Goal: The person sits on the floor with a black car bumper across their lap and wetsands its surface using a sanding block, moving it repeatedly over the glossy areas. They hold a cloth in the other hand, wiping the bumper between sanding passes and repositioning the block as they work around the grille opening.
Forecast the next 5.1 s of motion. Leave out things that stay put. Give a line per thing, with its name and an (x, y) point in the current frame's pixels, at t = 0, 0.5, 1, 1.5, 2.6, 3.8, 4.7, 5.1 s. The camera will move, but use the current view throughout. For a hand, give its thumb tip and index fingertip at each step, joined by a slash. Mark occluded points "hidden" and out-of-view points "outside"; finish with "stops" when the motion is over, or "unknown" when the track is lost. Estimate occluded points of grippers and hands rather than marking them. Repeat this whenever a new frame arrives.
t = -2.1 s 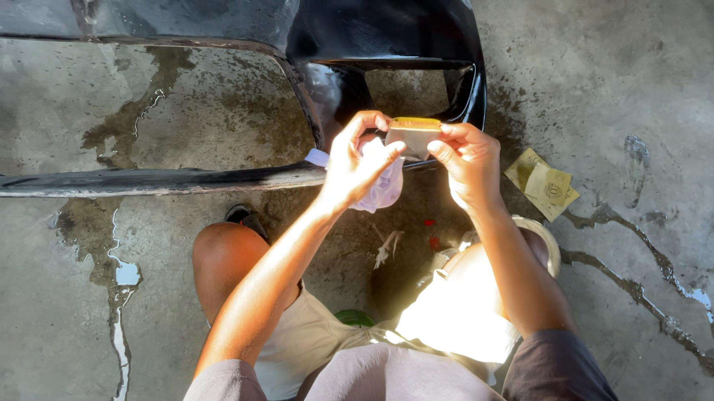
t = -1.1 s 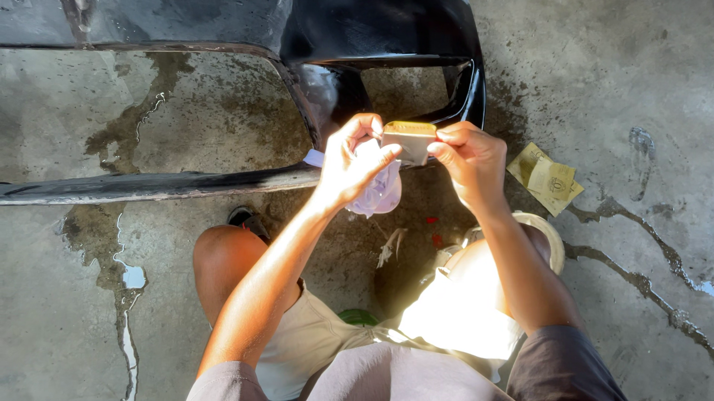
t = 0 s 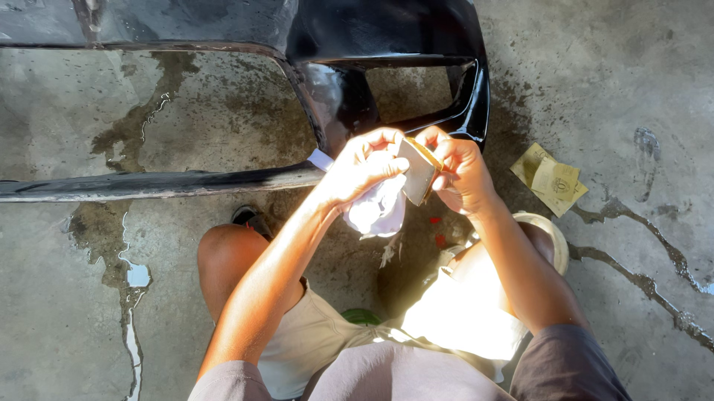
sanding block wrapped in sandpaper: (418, 169) (417, 172) (414, 163) (416, 163) (560, 193) (383, 77) (368, 98) (374, 100)
pale lavender cloth: (375, 208) (373, 211) (374, 206) (373, 203) (255, 143) (307, 135) (352, 115) (356, 116)
left hand: (404, 168)/(406, 148) (403, 169)/(407, 150) (401, 158)/(405, 142) (403, 159)/(402, 143) (212, 81)/(211, 85) (308, 88)/(288, 74) (370, 104)/(365, 91) (376, 107)/(365, 102)
right hand: (439, 185)/(436, 172) (435, 187)/(439, 175) (429, 169)/(436, 162) (438, 176)/(430, 166) (570, 190)/(574, 192) (415, 54)/(415, 61) (373, 120)/(378, 94) (366, 122)/(380, 82)

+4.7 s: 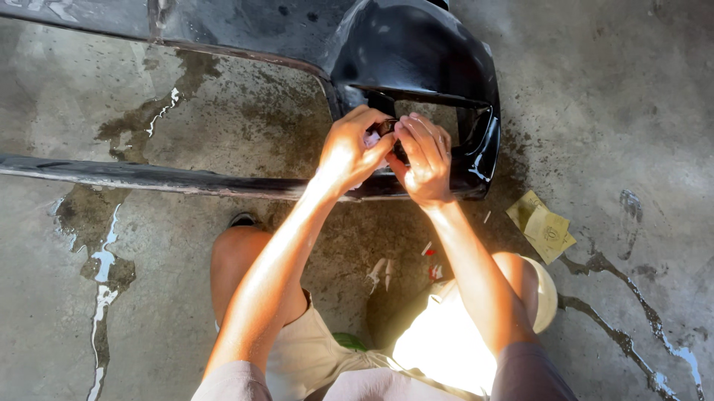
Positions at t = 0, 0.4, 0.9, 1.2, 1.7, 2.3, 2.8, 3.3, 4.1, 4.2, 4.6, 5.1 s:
sanding block wrapped in sandpaper: (389, 128) (394, 131) (397, 137) (397, 130) (396, 132) (403, 132) (403, 130) (398, 140) (407, 89) (407, 90) (415, 98) (416, 98)
pale lavender cloth: (373, 141) (376, 143) (380, 153) (378, 149) (378, 151) (328, 172) (327, 173) (326, 174) (338, 166) (339, 168) (347, 173) (345, 177)
left hand: (392, 134)/(388, 122) (396, 137)/(385, 131) (402, 143)/(391, 137) (401, 139)/(387, 134) (400, 141)/(387, 136) (403, 145)/(393, 137) (405, 147)/(395, 140) (400, 150)/(393, 140) (334, 123)/(329, 109) (336, 124)/(329, 110) (346, 130)/(328, 101) (344, 140)/(326, 102)
right hand: (390, 149)/(400, 126) (383, 149)/(404, 115) (388, 150)/(404, 123) (387, 152)/(413, 122) (388, 155)/(402, 129) (387, 154)/(409, 140) (398, 156)/(402, 135) (398, 156)/(402, 138) (393, 109)/(412, 91) (392, 109)/(412, 90) (400, 109)/(419, 98) (397, 107)/(418, 98)

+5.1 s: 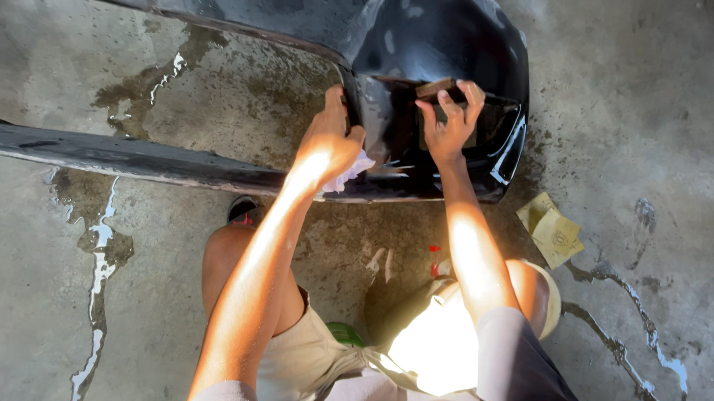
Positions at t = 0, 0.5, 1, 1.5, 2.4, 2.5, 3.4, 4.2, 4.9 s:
sanding block wrapped in sandpaper: (436, 89) (436, 88) (437, 88) (439, 90) (438, 86) (438, 85) (424, 78) (440, 88) (536, 91)
pale lavender cloth: (353, 169) (353, 171) (350, 170) (337, 166) (266, 200) (277, 179) (346, 141) (338, 165) (348, 153)
left hand: (355, 131)/(338, 87) (354, 138)/(333, 87) (356, 136)/(337, 80) (339, 154)/(333, 144) (294, 206)/(274, 146) (279, 202)/(263, 176) (357, 108)/(338, 88) (358, 165)/(349, 154) (363, 138)/(358, 131)
right hand: (414, 97)/(438, 90) (417, 99)/(442, 90) (417, 95)/(442, 88) (420, 96)/(444, 90) (419, 96)/(441, 90) (420, 95)/(444, 89) (409, 94)/(428, 84) (421, 91)/(446, 86) (514, 108)/(555, 90)

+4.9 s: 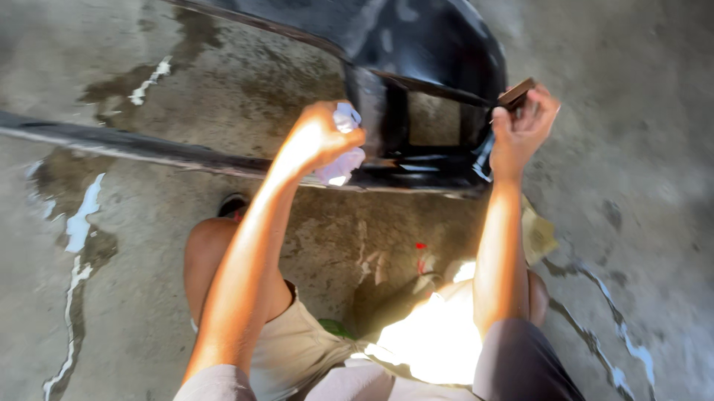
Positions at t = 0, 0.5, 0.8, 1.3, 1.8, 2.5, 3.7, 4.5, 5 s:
sanding block wrapped in sandpaper: (517, 95) (567, 220) (533, 189) (472, 132) (404, 69) (431, 91) (426, 82) (373, 54) (425, 92)
pale lavender cloth: (344, 148) (344, 138) (330, 146) (333, 143) (348, 141) (358, 149) (364, 150) (366, 151) (354, 154)
black car bumper: (354, 63) (346, 59) (336, 59) (337, 57) (347, 56) (354, 62) (358, 61) (354, 54) (351, 64)
left hand: (359, 134)/(353, 127) (369, 133)/(339, 99) (354, 133)/(329, 107) (356, 126)/(333, 108) (370, 124)/(344, 99) (378, 134)/(356, 116) (385, 137)/(359, 119) (386, 137)/(361, 118) (374, 138)/(350, 119)
right hand: (497, 110)/(533, 94) (568, 221)/(568, 200) (493, 294)/(494, 289) (500, 266)/(500, 262) (401, 92)/(419, 78) (415, 96)/(435, 93) (408, 91)/(428, 87) (366, 81)/(380, 69) (414, 101)/(423, 100)

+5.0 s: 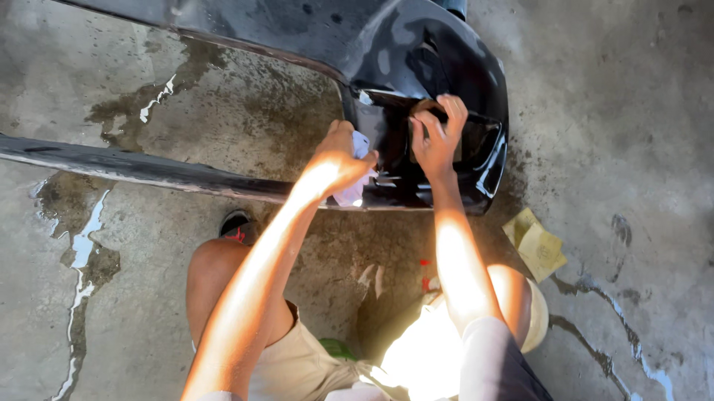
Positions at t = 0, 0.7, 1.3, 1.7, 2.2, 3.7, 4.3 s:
sanding block wrapped in sandpaper: (425, 109) (438, 118) (457, 129) (420, 124) (394, 122) (436, 124) (415, 119)
pale lavender cloth: (355, 172) (336, 175) (318, 174) (311, 173) (321, 149) (349, 161) (327, 156)
black car bumper: (350, 84) (330, 89) (310, 83) (305, 84) (318, 79) (307, 81) (304, 82)
left hand: (374, 156)/(351, 137) (358, 159)/(337, 147) (339, 155)/(322, 146) (332, 154)/(312, 147) (335, 130)/(321, 116) (354, 166)/(362, 147) (324, 165)/(336, 149)
right hand: (415, 118)/(423, 117) (421, 123)/(438, 123) (483, 114)/(473, 118) (450, 109)/(441, 115) (413, 110)/(409, 121) (455, 111)/(453, 121) (400, 112)/(422, 117)

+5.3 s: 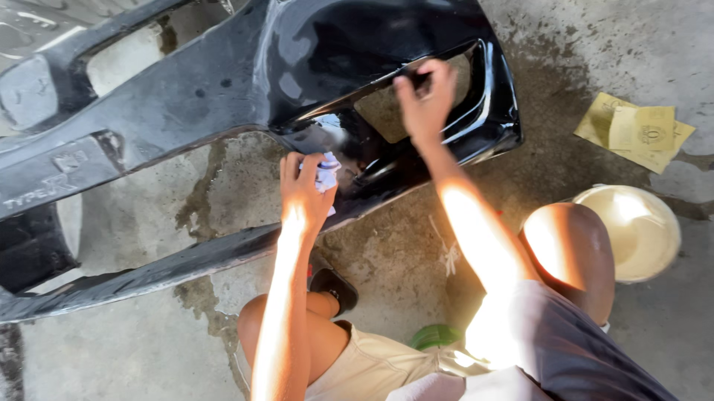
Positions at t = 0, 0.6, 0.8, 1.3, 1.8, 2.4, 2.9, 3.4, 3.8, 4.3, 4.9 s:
sanding block wrapped in sandpaper: (417, 80) (435, 70) (395, 88) (361, 105) (380, 95) (408, 77) (390, 81) (390, 80) (379, 75) (377, 74) (372, 83)
left hand: (329, 176)/(323, 159) (323, 179)/(318, 164) (323, 178)/(317, 163) (322, 178)/(316, 162) (322, 174)/(315, 159) (330, 170)/(314, 158) (328, 161)/(313, 153) stops
right hand: (400, 80)/(421, 70) (446, 40)/(451, 55) (411, 61)/(416, 75) (376, 76)/(385, 88) (394, 66)/(404, 75) (423, 48)/(428, 61) (373, 71)/(394, 72) (362, 89)/(392, 77) (357, 94)/(380, 78) (359, 91)/(377, 78) (354, 95)/(362, 85)

